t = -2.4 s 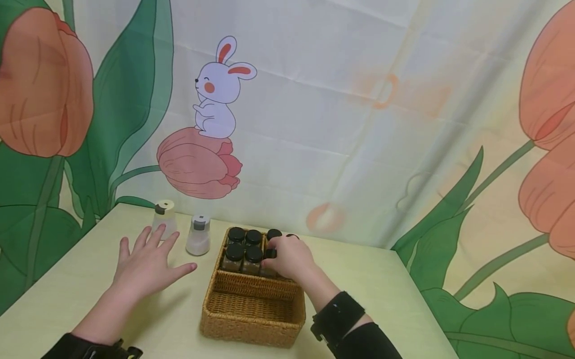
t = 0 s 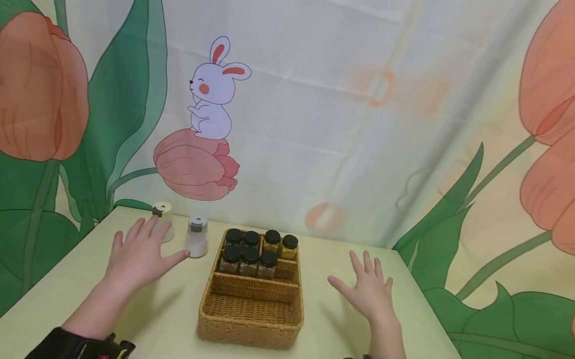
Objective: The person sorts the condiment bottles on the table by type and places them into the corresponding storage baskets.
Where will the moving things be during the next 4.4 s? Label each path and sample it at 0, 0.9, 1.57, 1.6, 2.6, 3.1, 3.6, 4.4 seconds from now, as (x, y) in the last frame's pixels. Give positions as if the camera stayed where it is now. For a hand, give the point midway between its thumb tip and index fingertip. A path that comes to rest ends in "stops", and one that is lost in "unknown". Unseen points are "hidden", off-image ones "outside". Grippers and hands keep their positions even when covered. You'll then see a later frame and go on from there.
shaker bottle with white-gray lid: (197, 236) (197, 236) (197, 237) (197, 237) (192, 236) (191, 233) (211, 237) (243, 287)
left hand: (184, 235) (204, 220) (207, 220) (206, 220) (201, 221) (202, 217) (224, 224) (257, 272)

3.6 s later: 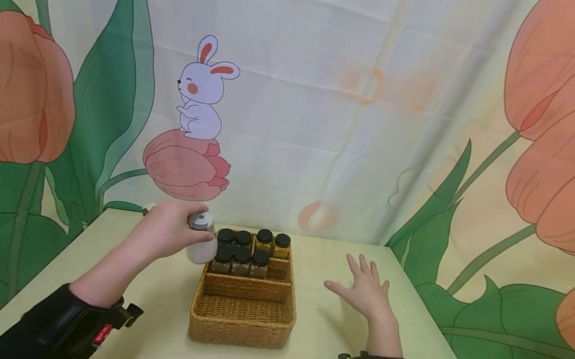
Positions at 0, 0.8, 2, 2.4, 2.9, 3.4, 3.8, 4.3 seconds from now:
shaker bottle with white-gray lid: (201, 238) (235, 287) (247, 298) stops
left hand: (214, 224) (248, 272) (258, 286) (256, 287) (260, 277) (236, 229) (205, 211) (180, 211)

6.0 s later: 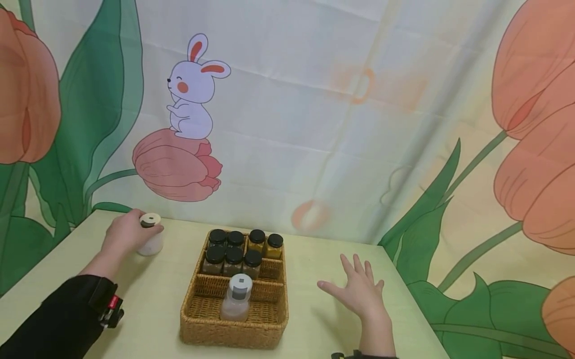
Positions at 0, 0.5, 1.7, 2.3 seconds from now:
shaker bottle with cream lid: (150, 234) (168, 227) (205, 276) hidden
left hand: (159, 221) (176, 216) (213, 260) unknown

